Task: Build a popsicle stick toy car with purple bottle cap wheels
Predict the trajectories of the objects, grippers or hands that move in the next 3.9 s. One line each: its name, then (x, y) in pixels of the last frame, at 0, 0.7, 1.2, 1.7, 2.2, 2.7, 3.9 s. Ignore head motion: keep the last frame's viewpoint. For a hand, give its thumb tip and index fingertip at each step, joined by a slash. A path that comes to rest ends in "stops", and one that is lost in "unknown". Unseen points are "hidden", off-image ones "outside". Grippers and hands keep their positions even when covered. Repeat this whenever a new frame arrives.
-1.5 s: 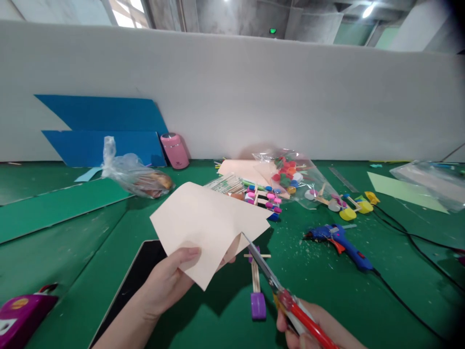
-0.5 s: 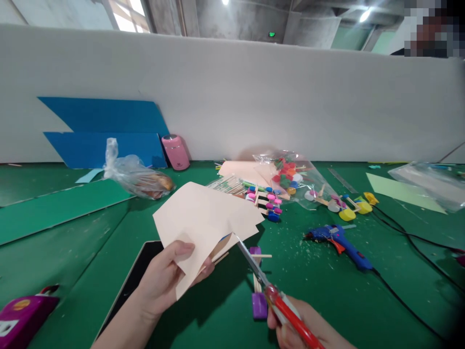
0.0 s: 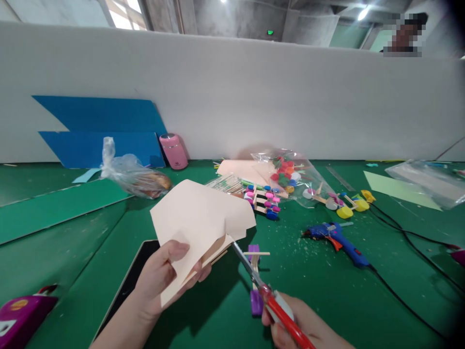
large beige paper sheet: (198, 223) (185, 193) (173, 156) (192, 178) (206, 208) stops
red and yellow scissors: (264, 291) (285, 291) (307, 290) (312, 288) (316, 270) stops
narrow beige paper strip: (217, 252) (203, 207) (195, 182) (205, 214) (207, 261) (262, 334) outside
left hand: (192, 249)/(200, 253) (194, 205)/(192, 194) (186, 163)/(189, 168) (192, 194)/(194, 190) (196, 245)/(205, 246) (260, 341)/(275, 344) (265, 329)/outside
right hand: (278, 332)/(276, 326) (293, 319)/(279, 322) (330, 326)/(300, 317) (328, 313)/(301, 315) (325, 292)/(328, 274) (269, 307)/(264, 284) outside

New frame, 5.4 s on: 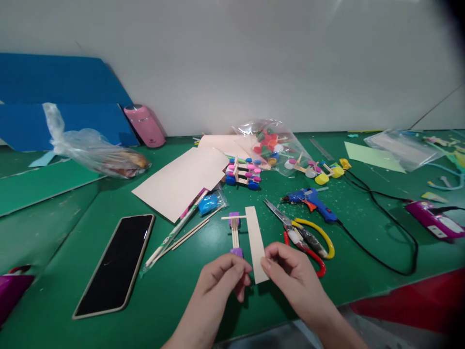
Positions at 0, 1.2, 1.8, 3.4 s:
red and yellow scissors: (290, 227) (290, 227) (307, 228) (282, 237)
narrow beige paper strip: (256, 244) (246, 245) (244, 240) (245, 234)
left hand: (247, 263)/(252, 276) (249, 250)/(244, 265) (246, 245)/(241, 262) (252, 243)/(256, 251)
right hand: (261, 259)/(266, 273) (313, 253)/(306, 231) (302, 258)/(300, 240) (258, 257)/(262, 246)

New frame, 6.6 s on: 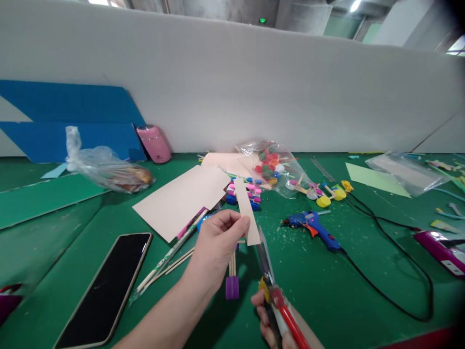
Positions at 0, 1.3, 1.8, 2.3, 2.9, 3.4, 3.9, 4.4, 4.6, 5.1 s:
narrow beige paper strip: (247, 211) (246, 213) (247, 214) (249, 215) (251, 221) (254, 226) (254, 224) (256, 227) stops
left hand: (251, 218)/(249, 229) (252, 220)/(249, 231) (254, 220)/(250, 231) (256, 222)/(251, 235) (258, 227)/(253, 241) (262, 232)/(255, 247) (262, 231)/(256, 245) (264, 234)/(256, 250) stops
right hand: (275, 297)/(257, 305) (270, 290)/(256, 310) (271, 299)/(257, 316) (268, 304)/(255, 314) (266, 292)/(256, 314) (274, 301)/(258, 317) (269, 301)/(259, 314) (276, 303)/(259, 315) (274, 295)/(259, 315) (276, 297)/(261, 318)

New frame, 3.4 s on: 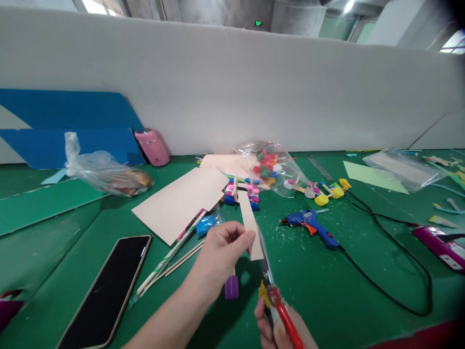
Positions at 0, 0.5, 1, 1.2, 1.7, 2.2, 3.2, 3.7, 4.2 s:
red and yellow scissors: (272, 290) (273, 293) (273, 291) (273, 291) (273, 289) (280, 287) (288, 249) (277, 271) (268, 290)
narrow beige paper strip: (250, 225) (250, 223) (252, 226) (252, 227) (253, 229) (246, 225) (225, 251) (215, 241) (218, 241)
left hand: (258, 231)/(251, 245) (258, 230)/(252, 244) (260, 233)/(252, 249) (261, 233)/(253, 249) (261, 234)/(255, 251) (254, 232)/(251, 244) (252, 256)/(251, 258) (242, 238)/(242, 234) (243, 235)/(245, 233)
right hand: (272, 299)/(257, 315) (267, 300)/(258, 313) (274, 300)/(257, 314) (272, 293)/(258, 314) (273, 295)/(260, 317) (278, 297)/(263, 306) (268, 272)/(269, 261) unknown

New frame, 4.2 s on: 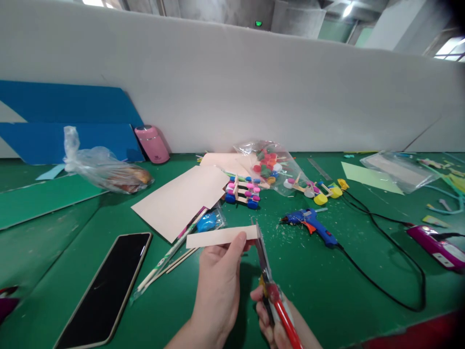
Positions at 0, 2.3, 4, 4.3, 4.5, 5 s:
red and yellow scissors: (270, 286) (288, 283) (286, 305) (286, 304) (285, 303) (293, 297)
narrow beige paper strip: (222, 237) (232, 238) (237, 233) stops
left hand: (247, 231)/(248, 229) (256, 239)/(257, 236) (251, 253)/(254, 252) (251, 253)/(254, 252) (251, 253)/(254, 253) (249, 250)/(252, 254)
right hand: (262, 285)/(250, 300) (283, 288)/(271, 298) (274, 303)/(273, 325) unknown

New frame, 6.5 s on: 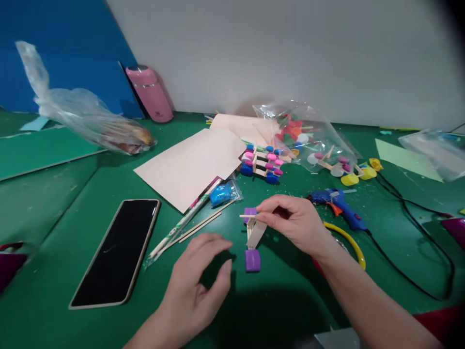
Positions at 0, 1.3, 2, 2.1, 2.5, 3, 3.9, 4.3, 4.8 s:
left hand: (226, 264)/(235, 250) (253, 234)/(252, 239) (254, 232)/(250, 242) (253, 230)/(249, 242) (252, 230)/(250, 241) (253, 229)/(252, 238) (253, 232)/(244, 240) (250, 233)/(244, 239) (252, 225)/(247, 217)
right hand: (258, 216)/(257, 218) (255, 220)/(251, 220) stops

